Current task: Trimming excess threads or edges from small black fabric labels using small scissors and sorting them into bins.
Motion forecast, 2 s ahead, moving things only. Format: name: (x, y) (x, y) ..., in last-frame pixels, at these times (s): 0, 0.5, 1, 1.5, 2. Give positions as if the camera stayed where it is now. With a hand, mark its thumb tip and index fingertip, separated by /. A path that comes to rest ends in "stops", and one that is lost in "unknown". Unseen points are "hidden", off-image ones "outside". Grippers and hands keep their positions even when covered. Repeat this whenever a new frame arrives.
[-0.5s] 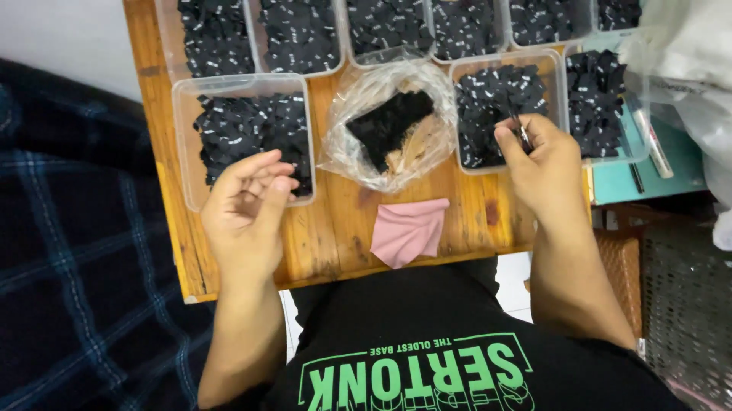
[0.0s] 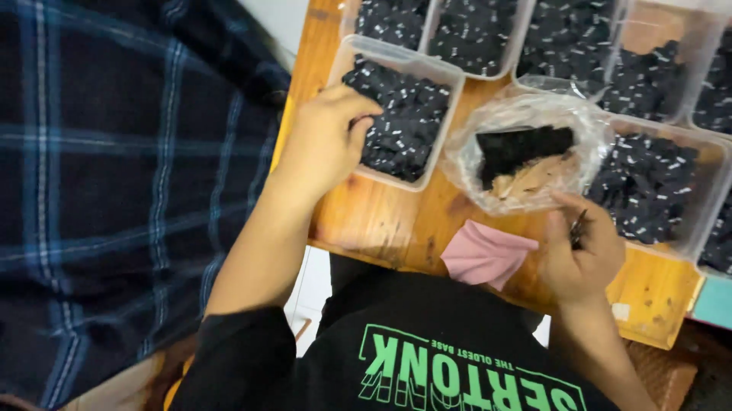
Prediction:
small metal scissors: (576, 229) (567, 234) (553, 224) (547, 206) (553, 190)
small black fabric label: hidden hidden hidden (468, 143) (517, 187)
left hand: (366, 120)/(381, 112) (363, 128)/(380, 132) (386, 121)/(395, 109) (462, 149)/(458, 89) (513, 188)/(528, 134)
right hand: (560, 213)/(561, 198) (547, 216)/(546, 202) (531, 212)/(533, 193) (523, 195)/(523, 172) (527, 192)/(523, 186)

